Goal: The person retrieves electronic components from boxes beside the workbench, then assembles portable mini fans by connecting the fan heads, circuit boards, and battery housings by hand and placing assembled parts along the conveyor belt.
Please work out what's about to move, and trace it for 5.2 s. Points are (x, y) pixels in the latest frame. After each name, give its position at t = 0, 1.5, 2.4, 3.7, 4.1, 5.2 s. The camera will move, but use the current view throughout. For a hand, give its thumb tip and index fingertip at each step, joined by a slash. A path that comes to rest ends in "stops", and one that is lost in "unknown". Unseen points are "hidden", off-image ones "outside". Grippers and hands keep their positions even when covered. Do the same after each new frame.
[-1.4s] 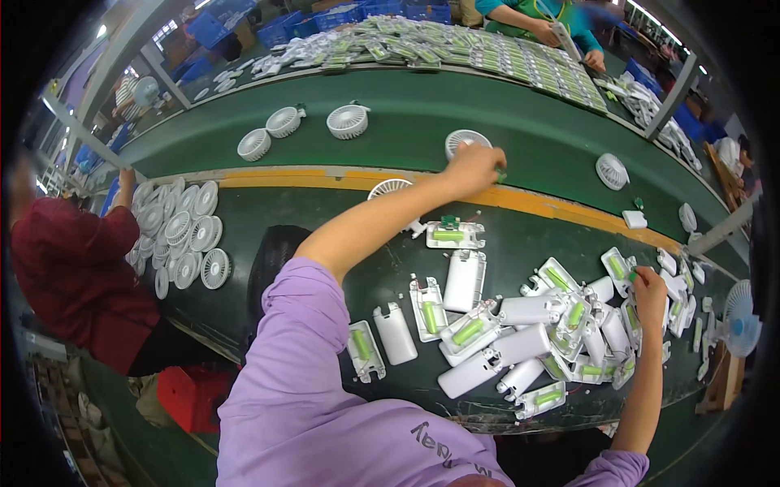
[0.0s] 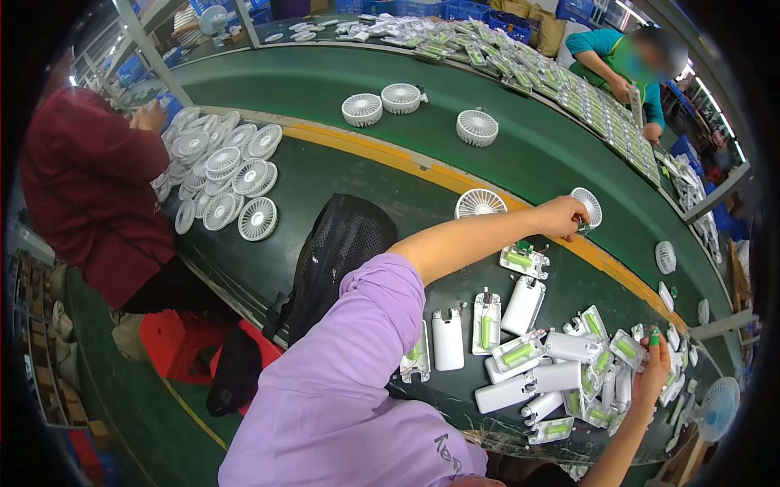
white round fan head: (585, 207) (588, 303) (572, 359) (570, 366) (575, 364) (701, 282)
white round fan head: (477, 127) (477, 127) (477, 127) (477, 127) (477, 127) (547, 170)
white battery housing with green cell: (629, 349) (630, 330) (618, 384) (620, 387) (628, 373) (691, 289)
left hand: (572, 227)/(584, 224) (632, 284)/(639, 281) (632, 343)/(636, 340) (629, 359)/(631, 355) (627, 347)/(630, 346) (579, 201)/(584, 190)
right hand: (656, 339)/(653, 329) (658, 317)/(653, 308) (644, 356)/(641, 350) (640, 367)/(641, 362) (641, 352)/(643, 349) (628, 336)/(627, 330)

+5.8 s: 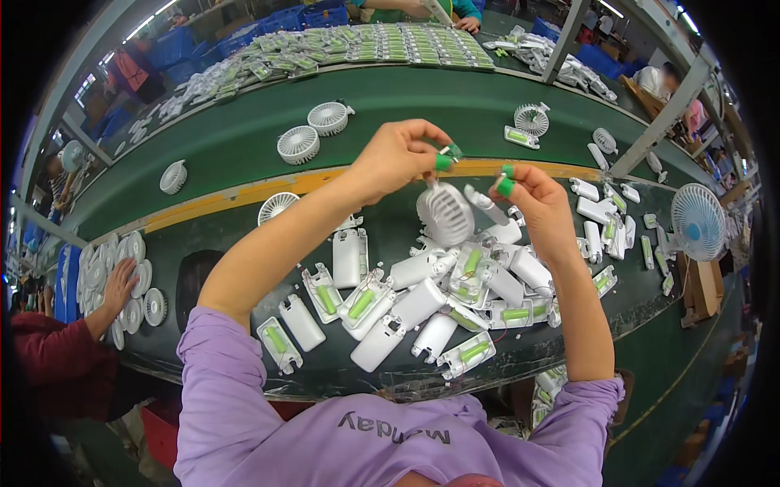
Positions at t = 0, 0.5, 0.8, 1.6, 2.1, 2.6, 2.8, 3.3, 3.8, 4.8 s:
white round fan head: (446, 213) (448, 242) (451, 242) (458, 181) (459, 176) (477, 119) (482, 132) (500, 183) (520, 182) (566, 134)
white round fan head: (328, 118) (328, 118) (328, 118) (328, 118) (328, 118) (328, 118) (328, 118) (328, 118) (328, 118) (417, 107)
white battery housing with green cell: (485, 205) (498, 237) (494, 237) (489, 210) (474, 170) (496, 147) (506, 175) (513, 187) (514, 191) (581, 130)
left hand: (442, 160)/(447, 146) (470, 195)/(477, 181) (477, 206)/(483, 198) (466, 187)/(472, 186) (466, 137)/(469, 138) (467, 125)/(478, 100) (497, 139)/(507, 132) (505, 160)/(507, 158) (508, 165)/(510, 164) (439, 123)/(442, 113)
right hand: (508, 186)/(501, 173) (505, 198)/(500, 199) (506, 204)/(505, 208) (489, 191)/(494, 199) (490, 144)/(488, 150) (518, 131)/(512, 135) (521, 140)/(514, 145) (526, 164)/(522, 163) (528, 171)/(533, 169) (501, 205)/(505, 200)

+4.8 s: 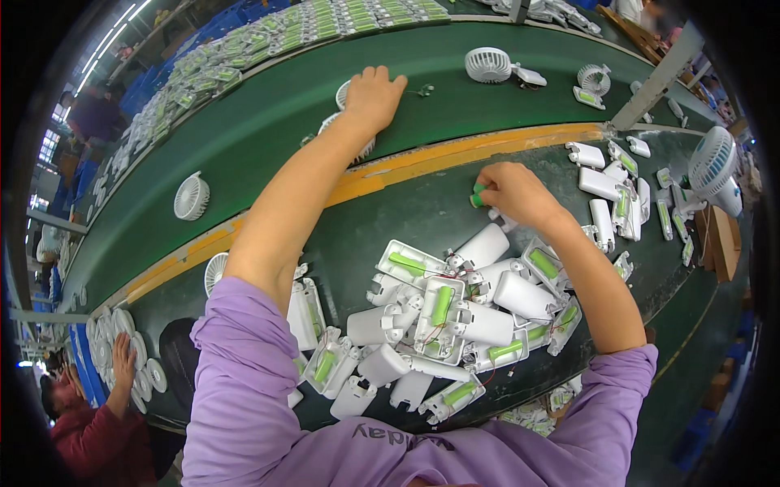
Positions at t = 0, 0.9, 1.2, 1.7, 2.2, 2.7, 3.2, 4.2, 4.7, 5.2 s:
white round fan head: (352, 95) (415, 245) (405, 315) (397, 313) (394, 330) (404, 294) (460, 109) (544, 113) stops
white round fan head: (344, 136) (344, 136) (344, 136) (344, 136) (344, 136) (344, 136) (328, 149) (373, 188) (404, 220) (414, 239)
white battery housing with green cell: (506, 217) (479, 252) (464, 293) (454, 284) (466, 280) (456, 267) (488, 104) (539, 114) stops
white battery housing with green cell: (483, 247) (483, 247) (483, 247) (483, 247) (483, 247) (483, 247) (483, 247) (469, 229) (516, 203) (463, 230)
white battery housing with green cell: (408, 263) (408, 263) (408, 263) (408, 263) (408, 263) (408, 263) (408, 263) (427, 254) (413, 242) (413, 242)
left hand: (390, 103)/(392, 90) (422, 192)/(421, 156) (444, 248)/(443, 198) (433, 209)/(441, 195) (434, 243)/(445, 228) (426, 222)/(436, 219) (341, 187)/(352, 173) (379, 180)/(381, 159) (410, 213)/(409, 176) (422, 204)/(432, 165)
right hand: (483, 198)/(488, 189) (483, 197)/(470, 187) (478, 229)/(468, 219) (474, 236)/(469, 227) (487, 234)/(487, 221) (476, 219)/(486, 216) (502, 77)/(498, 76) (479, 182)/(467, 176) (515, 156)/(504, 146) (473, 193)/(461, 180)

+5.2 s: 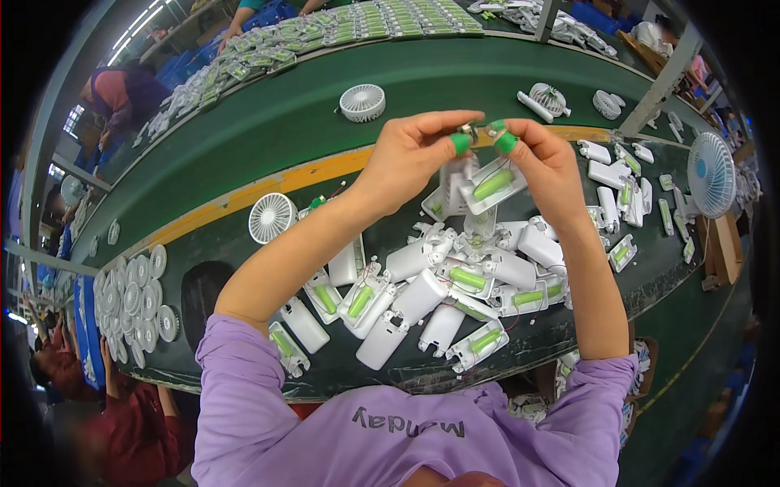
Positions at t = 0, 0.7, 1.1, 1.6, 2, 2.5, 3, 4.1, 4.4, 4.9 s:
white round fan head: (453, 186) (443, 197) (442, 185) (438, 169) (449, 85) (554, 178) stops
white round fan head: (362, 102) (362, 102) (362, 102) (362, 102) (362, 102) (430, 83) (343, 128) (329, 141) stops
white battery housing with green cell: (492, 185) (513, 191) (510, 186) (502, 174) (521, 98) (535, 133) stops
white battery housing with green cell: (439, 206) (439, 206) (439, 206) (439, 206) (439, 206) (439, 206) (480, 192) (526, 202) stops
left hand: (467, 145)/(475, 120) (468, 154)/(477, 150) (472, 155)/(480, 152) (469, 148)/(477, 144) (396, 101)/(397, 87) (451, 109)/(443, 79) (386, 126)/(388, 117) (340, 129)/(345, 120) (340, 127)/(344, 119) (341, 136)/(349, 126)
right hand: (505, 141)/(495, 136) (506, 150)/(509, 148) (511, 153)/(514, 148) (504, 142)/(507, 138) (527, 59)/(524, 68) (492, 161)/(493, 168) (516, 170)/(506, 159) (640, 299)/(633, 292) unknown

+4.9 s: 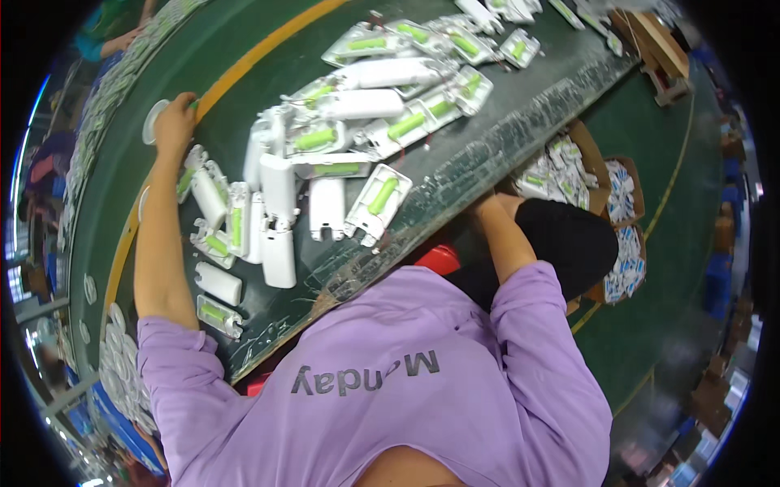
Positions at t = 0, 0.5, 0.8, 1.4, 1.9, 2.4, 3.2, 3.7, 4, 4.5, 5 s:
white round fan head: (156, 122) (140, 136) (139, 139) (138, 142) (139, 139) (140, 141) (139, 140) (141, 139) (151, 130) (165, 119) (158, 128)
left hand: (187, 108)/(192, 96) (201, 103)/(201, 96) (205, 101)/(204, 96) (205, 103)/(205, 93) (205, 101)/(205, 93) (206, 102)/(206, 94) (204, 103)/(204, 93) (203, 104)/(204, 95) (205, 103)/(205, 97) (191, 103)/(192, 94) (199, 101)/(199, 92)
right hand: (448, 190)/(450, 180) (426, 212)/(418, 195) (423, 212)/(412, 195) (429, 212)/(415, 196) (428, 212)/(412, 196) (423, 216)/(407, 200) (400, 218)/(382, 200) (386, 224)/(369, 205) (404, 191)/(397, 170) (449, 170)/(454, 157) (430, 211)/(428, 188)

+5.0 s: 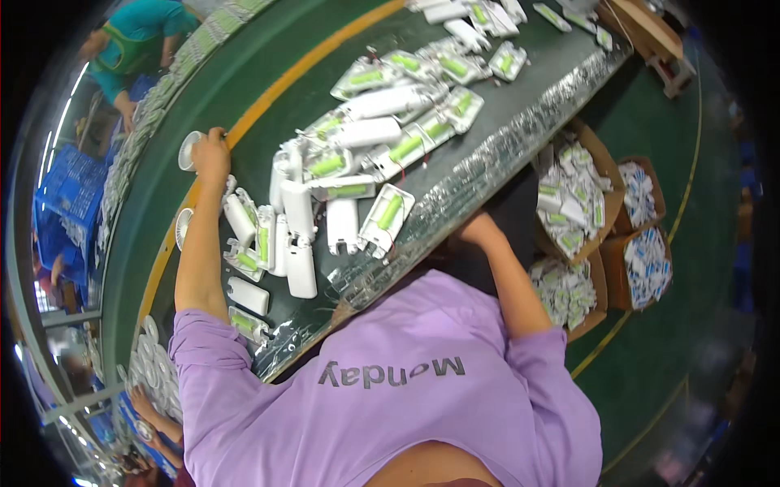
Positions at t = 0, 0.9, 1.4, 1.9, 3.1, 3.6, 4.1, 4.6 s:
white round fan head: (191, 151) (196, 144) (195, 145) (197, 144) (197, 142) (239, 116) (263, 134) (266, 168)
white battery housing with green cell: (364, 78) (364, 78) (364, 78) (364, 78) (371, 70) (331, 71) (307, 131) (292, 136)
left hand: (229, 127)/(229, 119) (227, 132)/(227, 125) (227, 130)/(229, 124) (229, 131)/(230, 124) (225, 129)/(224, 119) (218, 101)/(219, 90) (256, 111)/(255, 103) (260, 119)/(263, 110)
right hand: (451, 226)/(449, 205) (712, 371)/(693, 384) (676, 325)/(648, 244) (601, 246)/(514, 132) (385, 46)/(382, 43) (330, 34)/(326, 37) (292, 92)/(286, 90) (294, 95)/(288, 91)

